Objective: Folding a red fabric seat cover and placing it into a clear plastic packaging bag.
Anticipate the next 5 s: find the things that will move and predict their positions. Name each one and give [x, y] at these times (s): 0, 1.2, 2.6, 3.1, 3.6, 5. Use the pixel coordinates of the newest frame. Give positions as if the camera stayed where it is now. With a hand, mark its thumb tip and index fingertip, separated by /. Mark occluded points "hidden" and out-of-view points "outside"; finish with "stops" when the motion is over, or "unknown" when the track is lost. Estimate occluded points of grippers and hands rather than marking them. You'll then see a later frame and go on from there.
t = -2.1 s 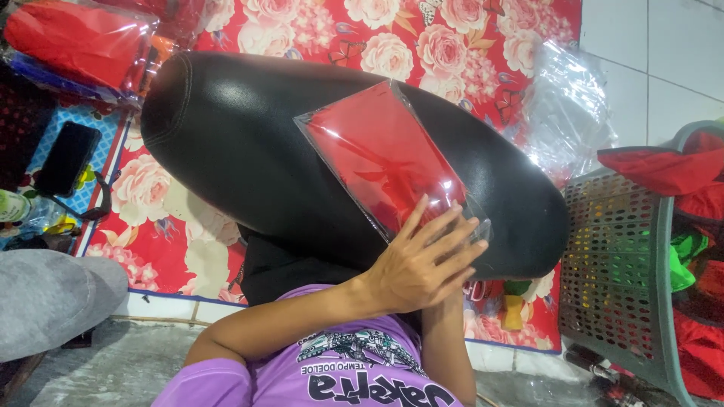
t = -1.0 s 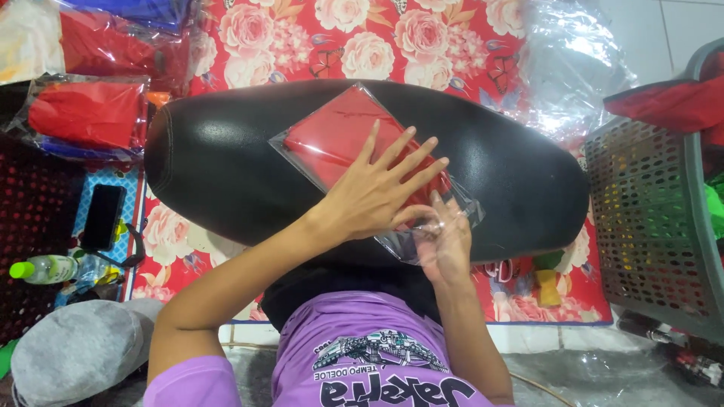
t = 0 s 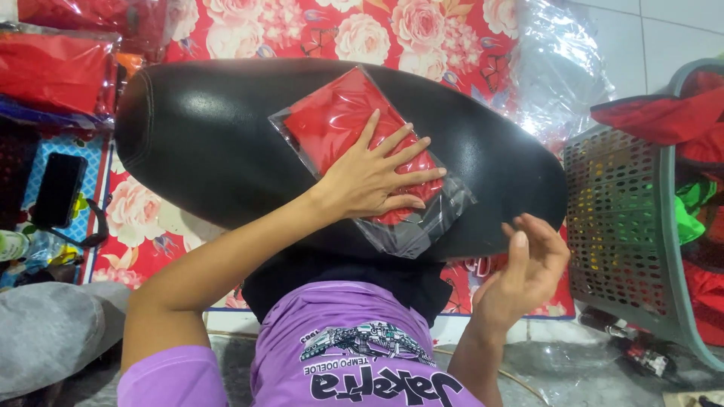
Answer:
red seat cover in clear plastic bag: [369, 158] [366, 163] [369, 162] [365, 160] [363, 156] [344, 166]
left hand: [421, 206]/[442, 172] [404, 181]/[410, 139] [380, 153]/[376, 121] [373, 242]/[376, 240] [398, 237]/[393, 238] [337, 214]/[340, 216]
right hand: [522, 234]/[537, 224] [386, 202]/[423, 161] [384, 202]/[423, 163] [384, 200]/[422, 161] [388, 199]/[423, 160] [412, 219]/[424, 180]

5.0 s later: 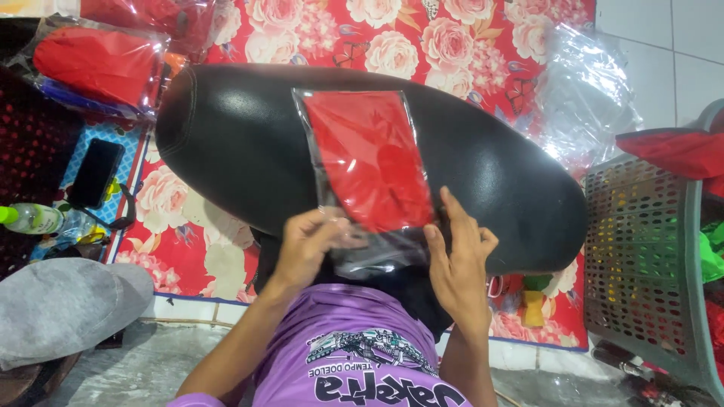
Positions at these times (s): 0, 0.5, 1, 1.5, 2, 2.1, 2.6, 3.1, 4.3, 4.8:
red seat cover in clear plastic bag: [366, 172] [325, 165] [323, 164] [323, 166] [324, 168] [322, 170] [271, 143] outside [101, 57] [99, 52]
left hand: [355, 217]/[357, 220] [247, 202]/[254, 187] [290, 225]/[283, 207] [285, 224]/[285, 204] [288, 225]/[288, 207] [284, 219]/[286, 201] [229, 150]/[229, 163] outside [135, 100]/[145, 65] [122, 71]/[133, 66]
right hand: [428, 229]/[443, 191] [424, 222]/[413, 218] [414, 224]/[406, 224] [415, 226]/[407, 226] [415, 227]/[407, 228] [415, 227]/[407, 228] [413, 230]/[406, 229] [415, 229]/[408, 229] stops

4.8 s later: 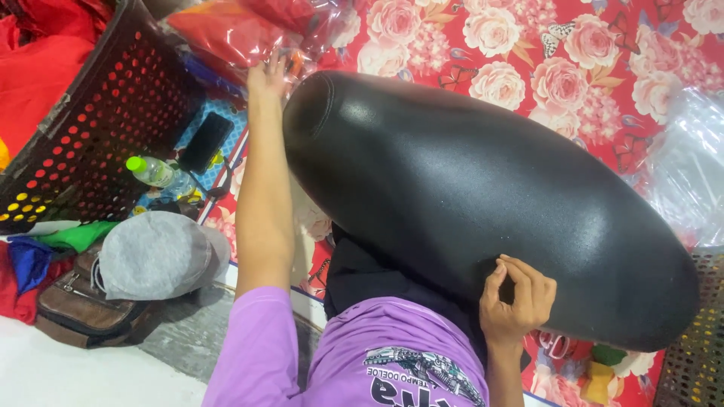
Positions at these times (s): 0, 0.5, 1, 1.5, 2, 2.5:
left hand: [254, 57]/[261, 54] [265, 50]/[271, 60] [260, 53]/[256, 72] [260, 62]/[266, 62] [249, 70]/[255, 67] [253, 70]/[254, 69]

